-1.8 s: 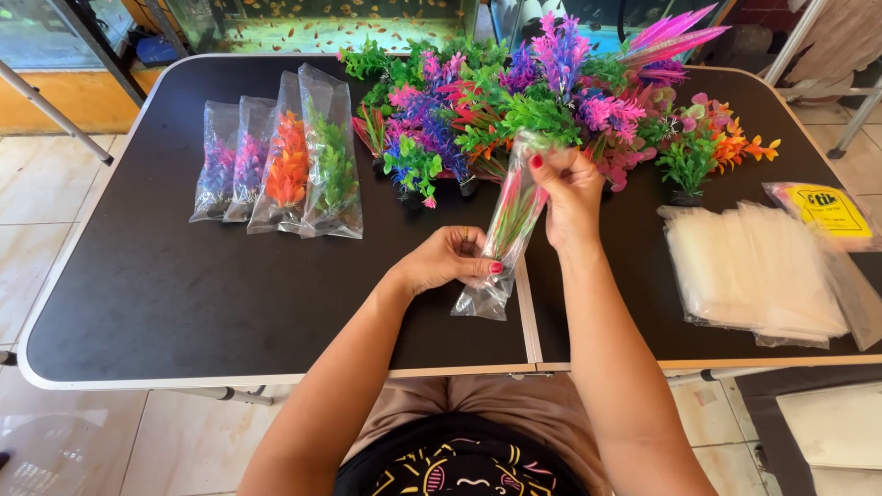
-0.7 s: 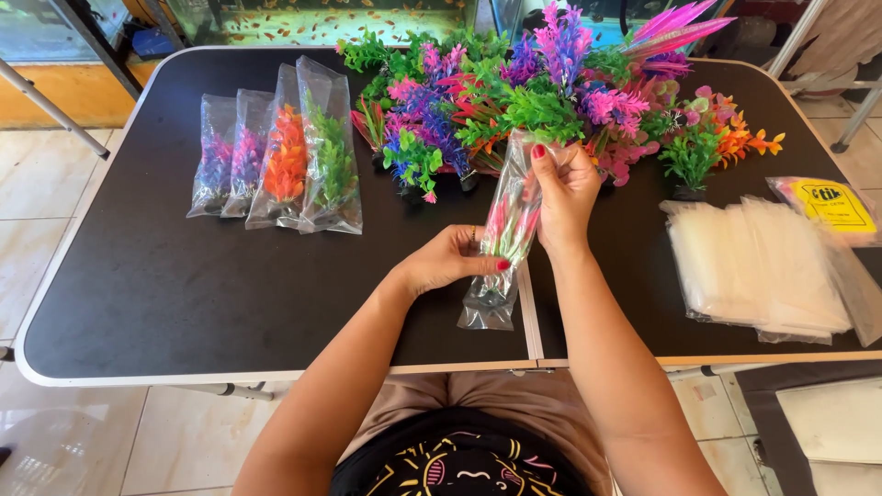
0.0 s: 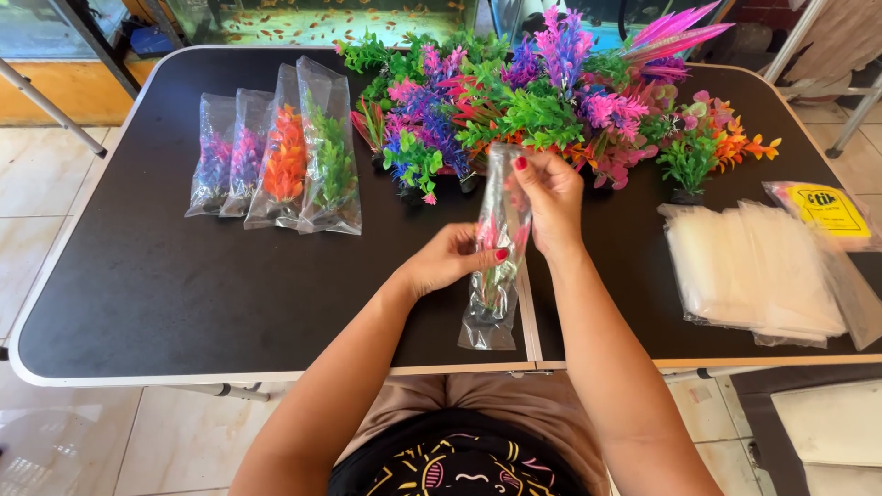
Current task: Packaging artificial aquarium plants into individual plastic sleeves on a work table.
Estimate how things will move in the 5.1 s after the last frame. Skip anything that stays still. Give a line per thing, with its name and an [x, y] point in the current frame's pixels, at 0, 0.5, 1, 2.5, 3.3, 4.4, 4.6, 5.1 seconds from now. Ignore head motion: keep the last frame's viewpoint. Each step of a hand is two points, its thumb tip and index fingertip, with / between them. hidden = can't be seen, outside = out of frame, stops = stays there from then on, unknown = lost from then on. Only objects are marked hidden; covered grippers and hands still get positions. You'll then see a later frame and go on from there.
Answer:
pink and green plant in clear sleeve: [498, 248] [479, 235] [480, 231] [515, 234] [519, 186] [521, 234] [522, 236] [510, 177]
left hand: [515, 259]/[509, 255] [469, 195]/[466, 197] [487, 214]/[480, 214] [515, 293]/[513, 276] [500, 252]/[500, 240] [489, 293]/[491, 277] [482, 296]/[483, 279] [494, 258]/[490, 244]
right hand: [519, 158]/[517, 167] [473, 201]/[479, 200] [474, 191]/[486, 196] [561, 140]/[562, 149] [549, 155]/[516, 137] [588, 132]/[574, 147] [610, 132]/[598, 144] [501, 175]/[501, 177]

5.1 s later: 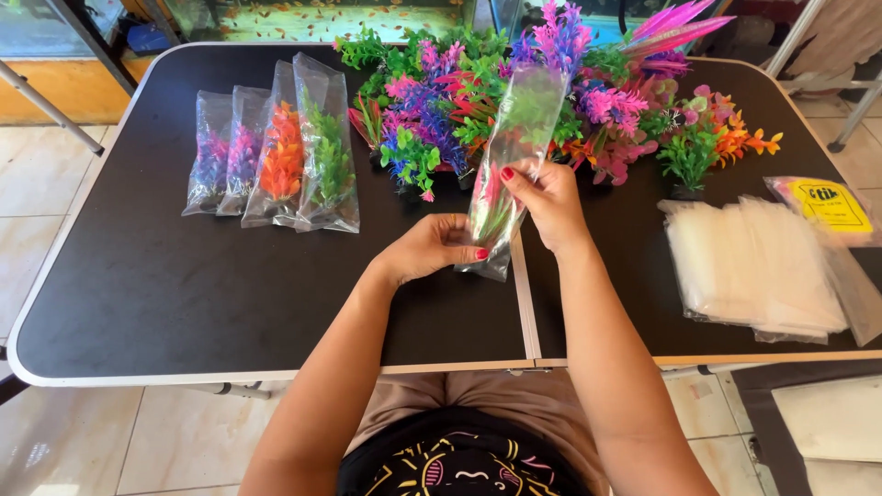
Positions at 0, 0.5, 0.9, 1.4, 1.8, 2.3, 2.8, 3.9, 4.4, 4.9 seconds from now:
pink and green plant in clear sleeve: [509, 174] [519, 184] [518, 180] [534, 194] [546, 176] [500, 189] [250, 113] [261, 133] [259, 151] [259, 151]
left hand: [493, 255]/[489, 241] [486, 287]/[480, 261] [502, 271]/[497, 253] [500, 268]/[493, 254] [511, 244]/[493, 195] [468, 256]/[458, 215] [259, 153]/[228, 137] [317, 154]/[278, 130] [492, 226]/[495, 206] [487, 240]/[490, 221]
right hand: [500, 171]/[500, 173] [527, 152]/[517, 155] [521, 154]/[514, 154] [578, 139]/[559, 131] [591, 136]/[574, 127] [635, 132]/[626, 121] [508, 165]/[499, 165] [490, 192]/[481, 189] [501, 189]/[496, 190] [577, 188]/[570, 175]

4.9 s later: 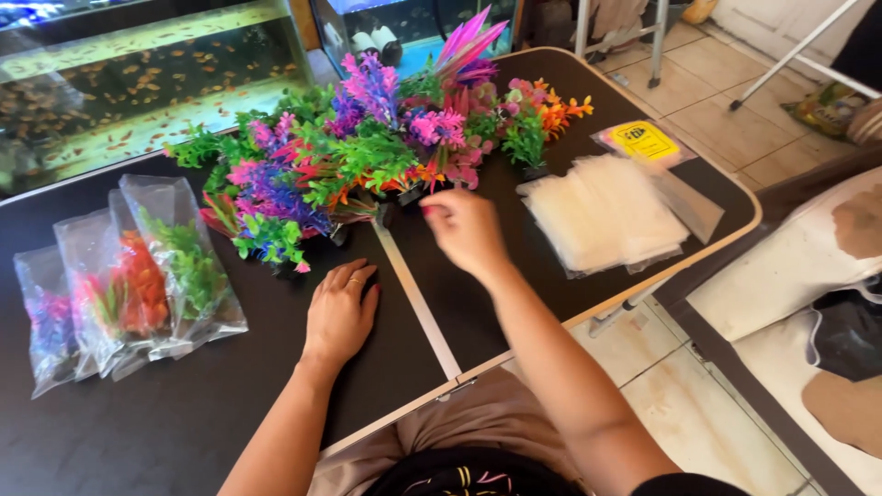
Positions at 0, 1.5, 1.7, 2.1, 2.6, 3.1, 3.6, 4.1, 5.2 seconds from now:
long empty clear plastic sleeve: [685, 201] [670, 172] [675, 169] [559, 181] [383, 214] [365, 214] [350, 247] [384, 250] [410, 360]
left hand: [375, 288]/[372, 269] [373, 290]/[372, 270] [374, 290]/[373, 270] [378, 294]/[384, 282] [368, 300]/[375, 258] [325, 269]/[314, 240] [241, 279]/[288, 238] [285, 281]/[348, 271] [353, 276]/[344, 280]
right hand: [431, 213]/[420, 204] [722, 168]/[720, 166] [722, 157]/[721, 153] [599, 162]/[607, 163] [418, 155]/[416, 158] [403, 175]/[448, 135] [336, 260]/[323, 258] [387, 234]/[362, 232] [334, 264]/[338, 264]

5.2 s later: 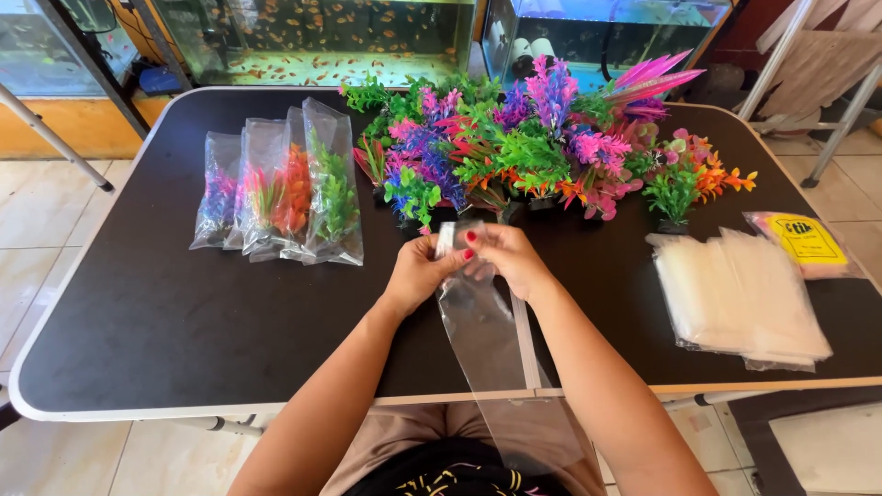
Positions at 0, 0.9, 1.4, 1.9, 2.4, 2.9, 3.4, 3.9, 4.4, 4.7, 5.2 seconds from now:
long empty clear plastic sleeve: [496, 351] [495, 330] [488, 327] [491, 323] [471, 286] [489, 281] [474, 277] [471, 242] [475, 206] [475, 190] [486, 209]
left hand: [475, 254]/[464, 255] [474, 250]/[468, 254] [467, 252]/[458, 253] [486, 274]/[477, 259] [466, 253]/[459, 249] [486, 280]/[479, 274] [472, 259]/[465, 261] [470, 258]/[457, 261] [481, 274]/[470, 260] [467, 255]/[462, 260] [464, 241]/[462, 247]
right hand: [462, 237]/[462, 238] [480, 217]/[479, 230] [464, 234]/[472, 244] [499, 227]/[484, 199] [477, 222]/[489, 192] [498, 201]/[490, 212] [472, 230]/[480, 227] [480, 222]/[471, 214] [478, 229]/[477, 233] [476, 228]/[476, 231] [470, 256]/[474, 253]

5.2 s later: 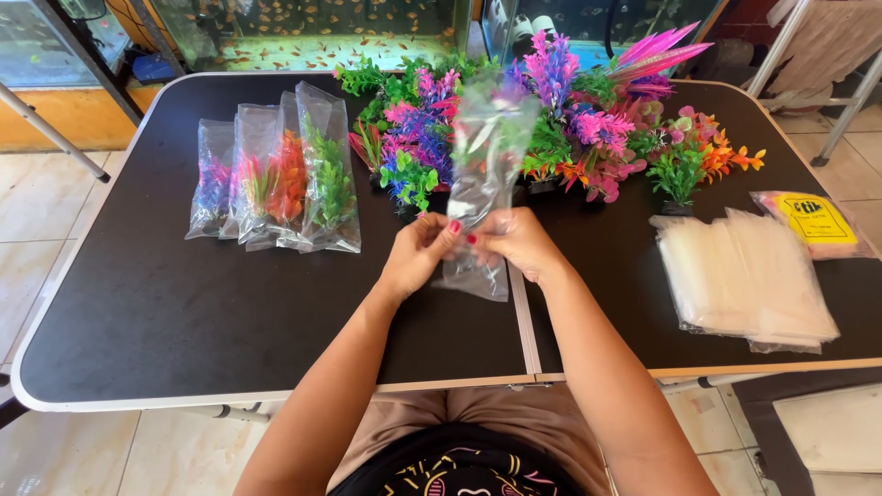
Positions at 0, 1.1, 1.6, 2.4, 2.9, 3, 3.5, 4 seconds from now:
long empty clear plastic sleeve: [484, 190] [466, 293] [476, 298] [464, 311] [468, 314] stops
green leafy artificial plant: [539, 138] [539, 138] [539, 138] [539, 138] [527, 130] [533, 114] [594, 61] [534, 119]
left hand: [461, 224]/[460, 230] [472, 252]/[454, 254] [458, 223]/[451, 233] [461, 224]/[457, 229] [463, 231]/[459, 234] [464, 230]/[460, 233] stops
right hand: [468, 239]/[472, 236] [478, 224]/[473, 225] [487, 205]/[479, 209] [496, 196]/[489, 208] [558, 143]/[564, 125] [562, 128]/[561, 111] [566, 93]/[577, 81] [518, 140]/[529, 129]

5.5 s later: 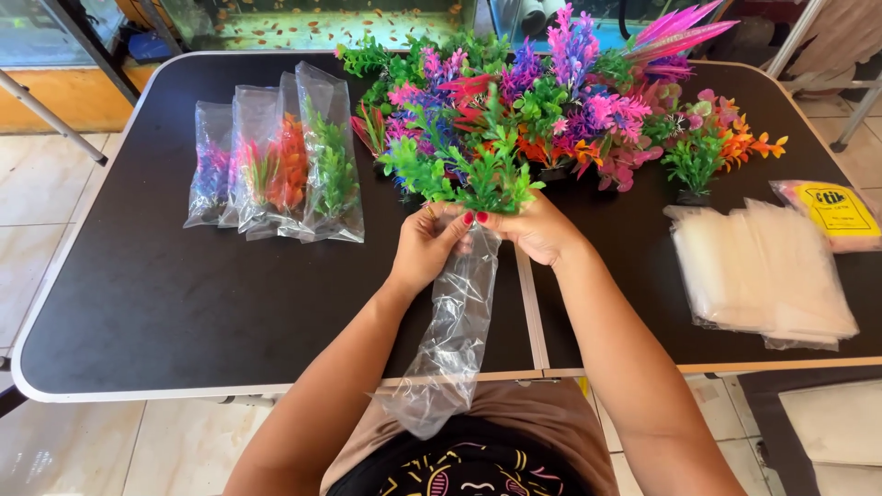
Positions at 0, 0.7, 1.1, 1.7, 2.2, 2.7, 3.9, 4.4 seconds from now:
long empty clear plastic sleeve: [455, 328] [457, 330] [474, 321] [465, 326] [459, 327] [457, 327] [445, 328] [438, 324]
green leafy artificial plant: [480, 174] [528, 164] [539, 155] [515, 168] [514, 155] [514, 171] [504, 192] [510, 202]
left hand: [471, 215]/[471, 214] [484, 231]/[469, 216] [478, 226]/[467, 211] [480, 231]/[462, 213] [485, 240]/[464, 208] [480, 229]/[457, 203] [478, 227]/[459, 207] [465, 209]/[469, 213]
right hand: [477, 219]/[478, 190] [498, 185]/[511, 163] [496, 185]/[506, 168] [474, 189]/[487, 168] [480, 186]/[496, 170] [482, 190]/[497, 170] [486, 207]/[490, 183] [492, 203]/[487, 201]

